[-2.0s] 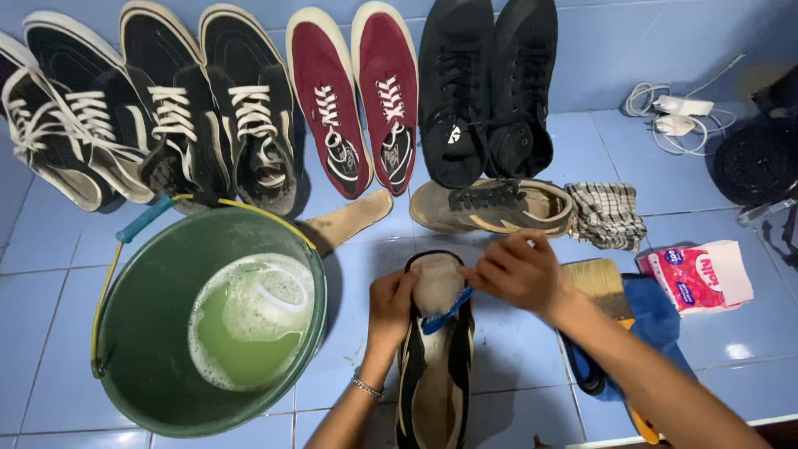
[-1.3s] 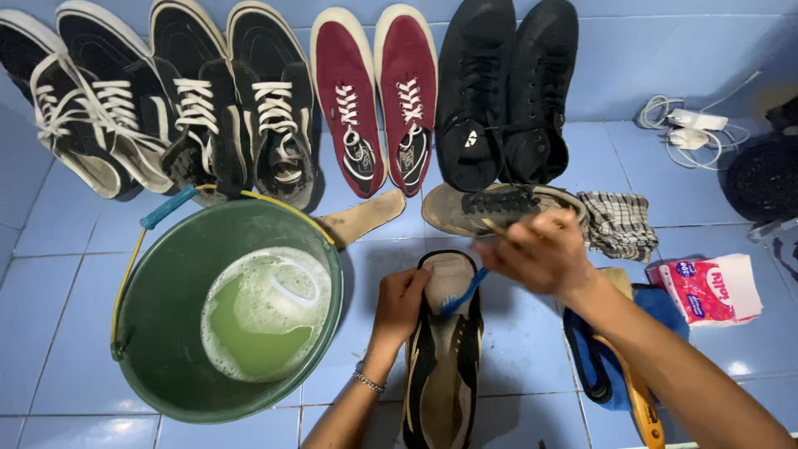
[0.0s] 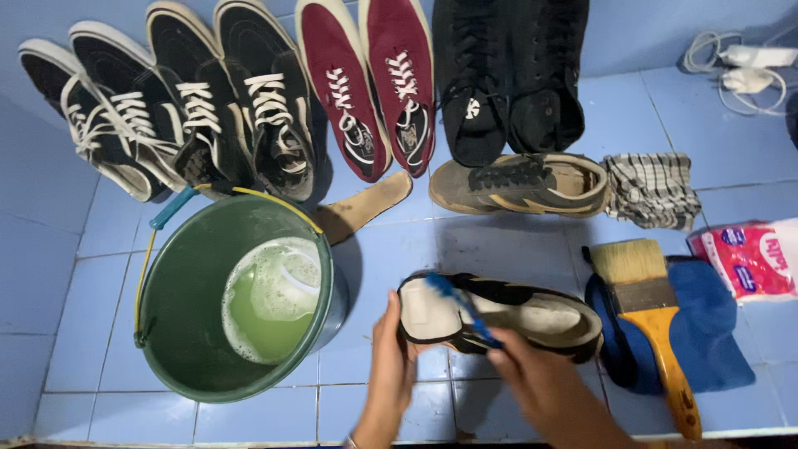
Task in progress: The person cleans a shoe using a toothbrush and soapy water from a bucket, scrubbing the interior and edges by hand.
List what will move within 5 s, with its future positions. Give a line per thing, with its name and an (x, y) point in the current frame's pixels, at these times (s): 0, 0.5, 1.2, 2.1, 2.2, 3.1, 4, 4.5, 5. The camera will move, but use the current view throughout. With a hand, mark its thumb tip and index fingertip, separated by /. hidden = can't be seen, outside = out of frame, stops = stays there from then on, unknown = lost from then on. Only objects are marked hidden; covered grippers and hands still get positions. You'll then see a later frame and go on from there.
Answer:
black and tan unlaced sneaker: (499, 316) (500, 317) (497, 321) (470, 321) (474, 320) (475, 287) stops
blue toothbrush: (466, 308) (454, 316) (440, 333) (484, 318) (484, 313) (461, 355) (474, 335) (464, 325) (446, 348)
left hand: (395, 293)/(429, 290) (394, 293)/(423, 294) (395, 302)/(414, 296) (364, 321)/(390, 306) (405, 327)/(409, 320) (412, 332)/(409, 314) (402, 328)/(414, 311) (395, 332)/(411, 315) (396, 330)/(411, 312)
right hand: (496, 354)/(484, 330) (501, 372)/(472, 325) (476, 386)/(461, 337) (501, 360)/(497, 341) (503, 356)/(497, 340) (502, 396)/(486, 354) (511, 399)/(493, 356) (494, 385)/(482, 341) (483, 394)/(470, 353)

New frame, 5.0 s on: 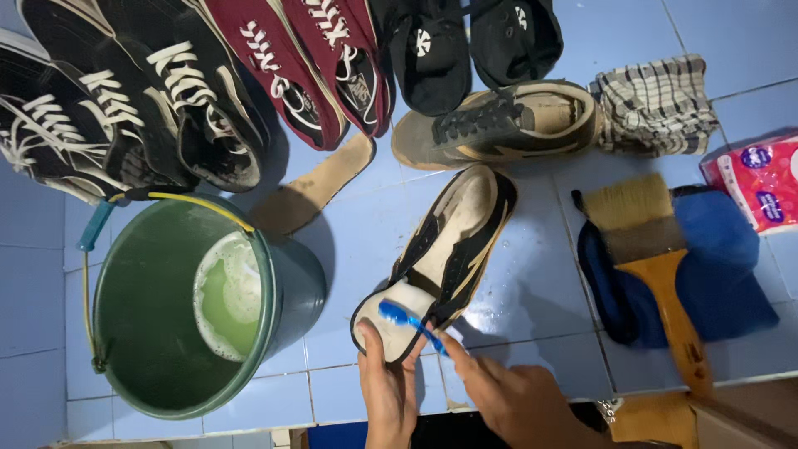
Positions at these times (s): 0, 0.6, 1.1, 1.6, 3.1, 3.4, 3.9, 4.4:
black and tan unlaced sneaker: (444, 256) (440, 257) (436, 257) (440, 261) (437, 262) (428, 272) stops
blue toothbrush: (423, 329) (427, 309) (408, 319) (410, 318) (433, 351) (448, 326) (420, 342) (397, 345)
left hand: (360, 322)/(383, 294) (389, 327)/(399, 313) (397, 335)/(393, 354) (398, 344)/(390, 341) (358, 321)/(396, 326) (336, 330)/(369, 306) (339, 339)/(377, 307) (334, 337)/(377, 309)
right hand: (466, 372)/(449, 331) (465, 361)/(448, 323) (457, 361)/(436, 320) (459, 361)/(434, 324) (491, 385)/(466, 352) (484, 378)/(473, 345) (463, 386)/(443, 351) (439, 387)/(425, 349)

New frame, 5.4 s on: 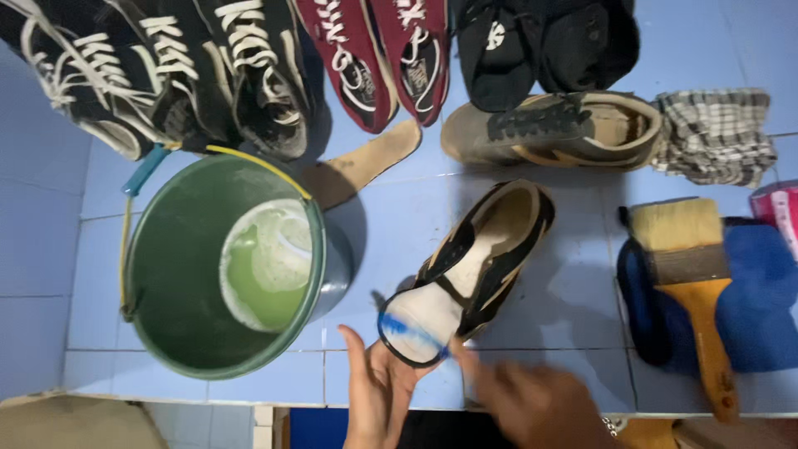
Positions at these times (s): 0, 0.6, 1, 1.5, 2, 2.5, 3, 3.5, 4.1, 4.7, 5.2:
black and tan unlaced sneaker: (476, 266) (481, 260) (479, 265) (478, 323) (487, 332) (493, 319) (485, 315) (482, 305) (487, 289) (479, 295) (478, 294)
blue toothbrush: (426, 338) (441, 302) (538, 240) (484, 289) (485, 274) (491, 246) (480, 251) (475, 248) (445, 288) (473, 259) (472, 260)
left hand: (346, 322)/(422, 294) (342, 325)/(427, 295) (455, 373)/(424, 312) (413, 299)/(411, 264) (402, 282)/(433, 265) (409, 263)/(448, 251) (401, 258)/(434, 246) (395, 249)/(432, 233) (393, 244)/(431, 230) stops
right hand: (479, 382)/(455, 341) (504, 345)/(468, 319) (550, 279)/(557, 262) (517, 334)/(520, 324) (522, 330)/(497, 290) (526, 306)/(508, 266) (519, 315)/(492, 274) (526, 302)/(490, 265) (517, 325)/(477, 289) (512, 306)/(492, 276) (507, 313)/(492, 278)

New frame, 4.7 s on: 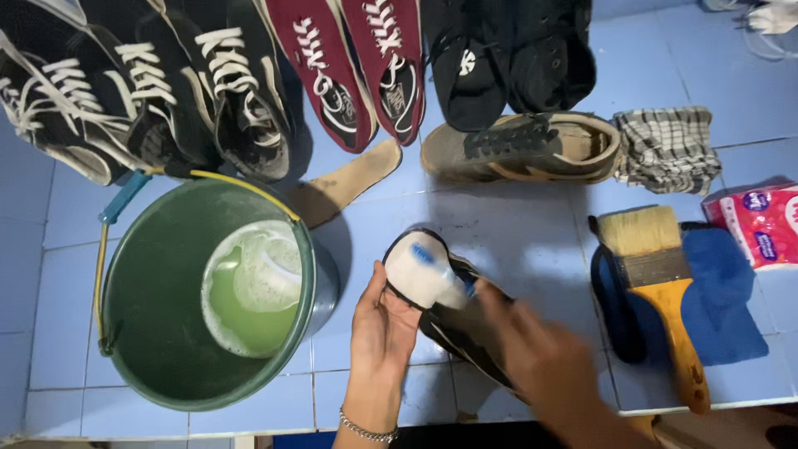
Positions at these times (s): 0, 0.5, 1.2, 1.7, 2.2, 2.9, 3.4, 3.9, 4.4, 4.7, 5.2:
blue toothbrush: (455, 277) (455, 278) (501, 272) (532, 268) (544, 284) (554, 307) (523, 286) (483, 257) (427, 218) (226, 272) (260, 299)
left hand: (378, 265)/(410, 251) (376, 264)/(407, 250) (380, 234)/(410, 225) (416, 315)/(371, 269) (374, 361)/(364, 311) (385, 328)/(400, 308) (419, 357)/(413, 330) (426, 354)/(409, 302) (345, 414)/(337, 384) (143, 403)/(167, 376) (158, 351)/(141, 334)
right hand: (495, 321)/(475, 292) (490, 328)/(474, 295) (525, 336)/(512, 318) (534, 318)/(519, 324) (538, 326)/(522, 337) (542, 337)/(542, 342) unknown

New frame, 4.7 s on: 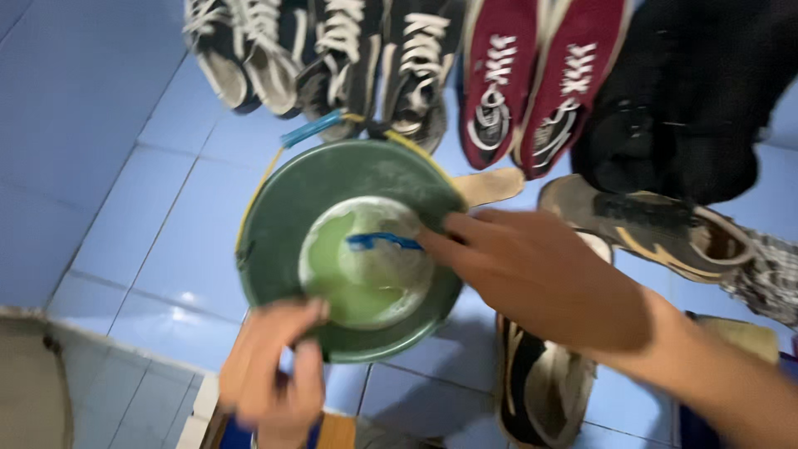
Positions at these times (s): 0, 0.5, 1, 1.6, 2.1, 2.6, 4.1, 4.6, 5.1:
black and tan unlaced sneaker: (549, 355) (549, 355) (549, 355) (541, 337) (542, 343) (540, 340) (540, 345) stops
blue toothbrush: (399, 241) (387, 276) (516, 240) (653, 435) (596, 429) (588, 437) (614, 376) (617, 374) (606, 417)
left hand: (295, 338)/(312, 320) (321, 292)/(309, 269) (506, 410)/(500, 402) (591, 373)/(598, 370) (610, 372)/(600, 369) (601, 366)/(596, 365) (604, 352)/(595, 357) stops
right hand: (489, 260)/(431, 245) (422, 257)/(422, 264) (583, 285)/(555, 284) outside/(667, 442) outside/(626, 418) outside/(620, 428) outside/(643, 389) outside/(640, 385) outside/(632, 413)

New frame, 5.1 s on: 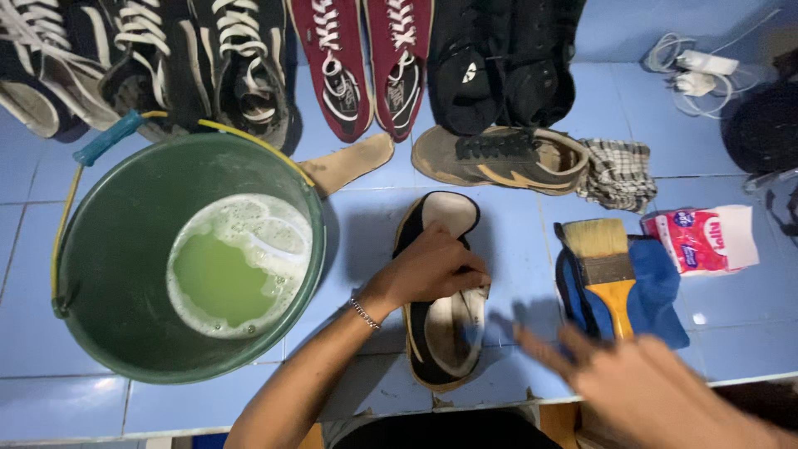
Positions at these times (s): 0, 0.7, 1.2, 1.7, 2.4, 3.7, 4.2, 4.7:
black and tan unlaced sneaker: (443, 292) (442, 290) (433, 277) (432, 275) (432, 273) stops
blue toothbrush: (499, 334) (501, 311) (501, 282) (502, 278) (500, 336) (503, 353) (499, 362) (505, 370)
left hand: (486, 277)/(477, 291) (486, 280)/(474, 285) (477, 261)/(472, 268) (475, 259)/(472, 267) (478, 259)/(471, 274) (480, 252)/(472, 264) (482, 251)/(470, 258) (483, 254)/(474, 256)
right hand: (591, 370)/(517, 323) (611, 335)/(573, 328) (601, 320)/(533, 289) (607, 324)/(548, 302) (579, 366)/(527, 310) (588, 371)/(532, 332) (567, 415)/(525, 347) (573, 415)/(539, 361)

